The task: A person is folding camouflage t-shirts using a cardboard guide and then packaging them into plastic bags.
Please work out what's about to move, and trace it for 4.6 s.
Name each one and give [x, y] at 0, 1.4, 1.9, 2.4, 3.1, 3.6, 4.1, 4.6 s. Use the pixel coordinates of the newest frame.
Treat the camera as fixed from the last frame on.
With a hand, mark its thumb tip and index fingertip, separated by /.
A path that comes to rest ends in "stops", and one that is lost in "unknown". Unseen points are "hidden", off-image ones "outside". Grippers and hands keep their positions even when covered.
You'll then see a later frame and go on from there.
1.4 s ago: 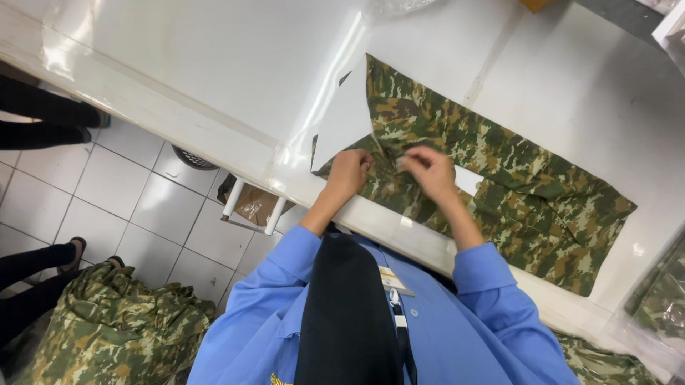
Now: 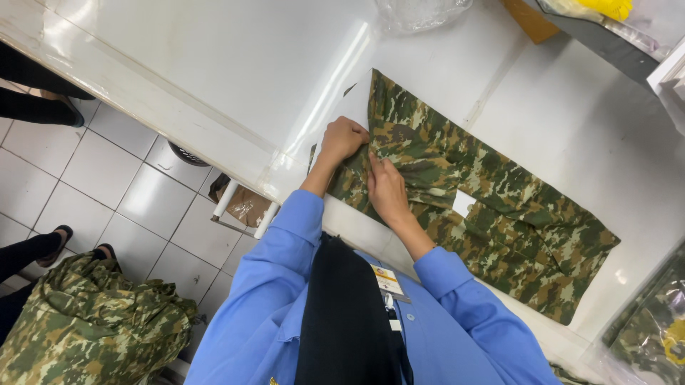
camouflage t-shirt: [471, 198] [442, 195] [478, 207] [438, 192] [461, 222] [471, 199] [474, 182] [460, 180]
white cardboard guide: [349, 107] [347, 112] [367, 128] [367, 128] [367, 128] [424, 149] [398, 217] [392, 234]
left hand: [370, 141]/[372, 142] [365, 150]/[353, 137] [389, 149]/[393, 126] [441, 183]/[446, 172] [465, 229]/[479, 216] [400, 183]/[398, 175] [396, 251]/[396, 249] [388, 194]/[378, 190]
right hand: [373, 179]/[372, 162] [366, 132]/[364, 139] [438, 179]/[439, 156] [573, 269]/[572, 253] [627, 325]/[621, 320] [441, 175]/[470, 150] [450, 206]/[447, 200] [448, 270]/[451, 273]

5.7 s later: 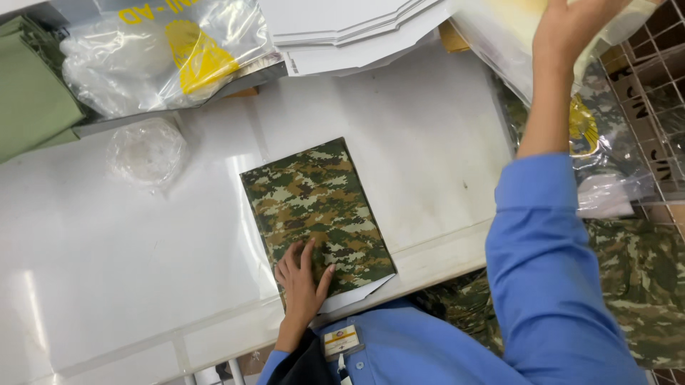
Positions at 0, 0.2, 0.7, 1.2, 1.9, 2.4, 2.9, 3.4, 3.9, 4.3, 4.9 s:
clear plastic bag with yellow emblem: hidden [466, 80] [311, 264] [300, 205] [306, 197] [315, 201] [315, 214] [307, 214] [309, 208] [309, 209] [302, 216]
left hand: [333, 271]/[316, 246] [339, 250]/[325, 219] [263, 268]/[261, 266] [279, 281]/[274, 285] [305, 262]/[305, 265] [330, 277]/[328, 278] [320, 263]/[316, 266] [331, 256]/[332, 252] [346, 250]/[338, 241] [347, 247]/[348, 241] [324, 239]/[319, 240]

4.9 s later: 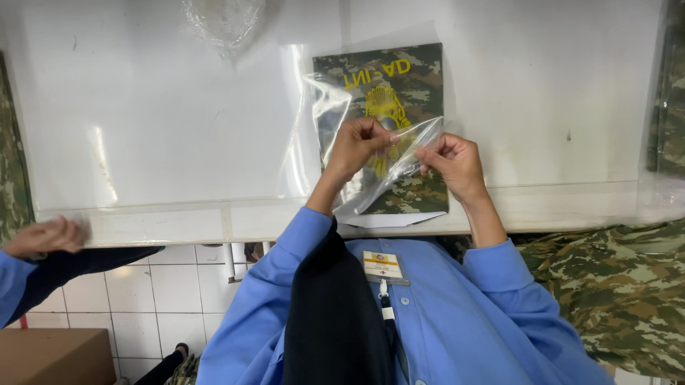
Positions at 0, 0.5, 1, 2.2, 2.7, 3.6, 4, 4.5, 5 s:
camouflage t-shirt: [381, 128] [381, 128] [381, 128] [401, 142] [413, 150] [396, 149] [382, 151] [382, 151] [389, 129]
white cardboard guide: [392, 220] [392, 220] [392, 220] [420, 226] [443, 238] [419, 235] [395, 238] [395, 238] [412, 207]
clear plastic bag with yellow emblem: [380, 115] [391, 92] [350, 91] [334, 25] [343, 41] [385, 30] [384, 38] [380, 94] [393, 142]
left hand: [398, 146]/[391, 147] [463, 143]/[455, 146] [383, 183]/[376, 162] [360, 127]/[352, 100] [418, 72]/[425, 61] [363, 109]/[361, 102] [325, 133]/[323, 128] [316, 202]/[322, 198] [371, 196]/[379, 166]
right hand: [416, 159]/[429, 165] [397, 148]/[403, 131] [398, 171]/[392, 151] [402, 93]/[391, 61] [454, 115]/[464, 111] [455, 109]/[456, 112] [453, 119]/[450, 124] [455, 201]/[454, 207] [469, 232]/[466, 226]

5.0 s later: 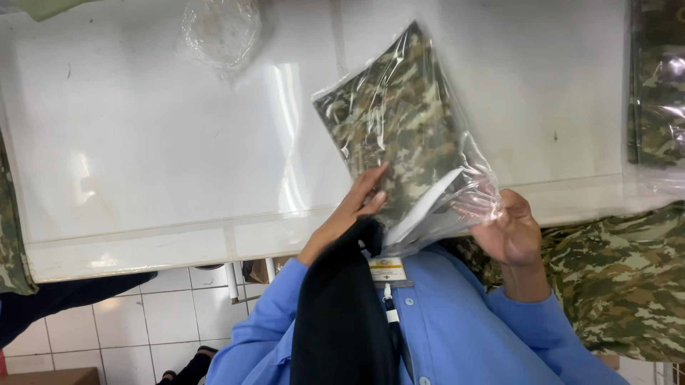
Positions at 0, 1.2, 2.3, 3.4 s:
camouflage t-shirt: [394, 134] [366, 93] [382, 110] outside
white cardboard guide: [424, 206] [392, 165] [416, 190] hidden
clear plastic bag with yellow emblem: [401, 144] [367, 99] [385, 121] outside
left hand: [382, 198]/[386, 170] [373, 197]/[369, 168] [349, 189]/[324, 170] [456, 200]/[444, 178]
right hand: [484, 224]/[482, 218] [420, 191]/[425, 185] [462, 184]/[482, 176] outside

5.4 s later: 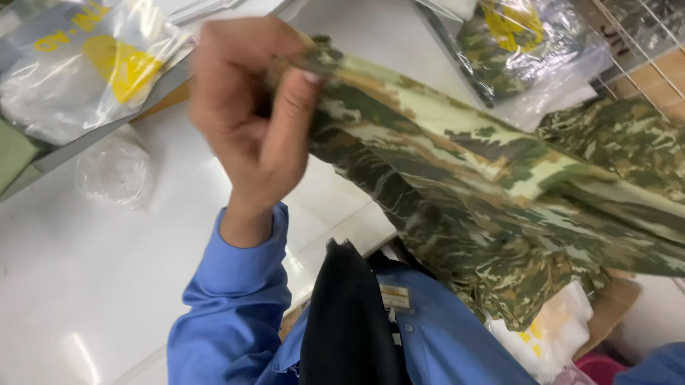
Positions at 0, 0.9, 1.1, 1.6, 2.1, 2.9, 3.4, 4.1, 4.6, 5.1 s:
camouflage t-shirt: [482, 182] [285, 204] [285, 201] [298, 206] [295, 168] [286, 180] [245, 200] stops
white cardboard guide: hidden hidden hidden hidden hidden hidden outside outside outside [241, 66]

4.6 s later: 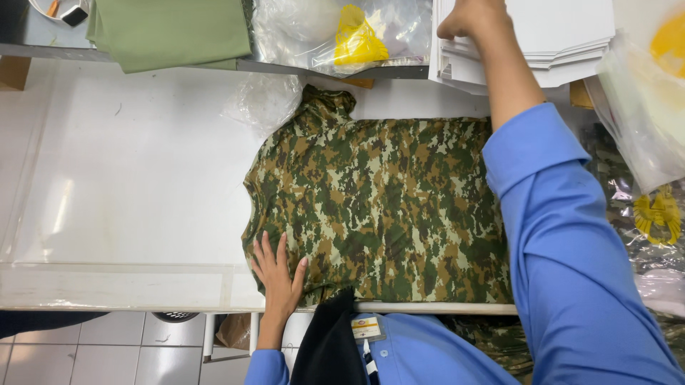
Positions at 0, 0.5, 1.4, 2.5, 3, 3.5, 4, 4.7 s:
camouflage t-shirt: [380, 205] [380, 205] [380, 205] [380, 205] [380, 222] [413, 206] [429, 198] [422, 201]
white cardboard guide: [535, 21] [449, 103] [343, 205] [311, 211] [305, 213] [320, 186] [342, 184] [342, 184]
left hand: [305, 265]/[287, 239] [380, 228]/[362, 186] [274, 260]/[278, 261] [247, 276]/[250, 274] [273, 252]/[271, 251] [265, 249]/[261, 248] [271, 239]/[270, 242] [304, 210]/[297, 212]

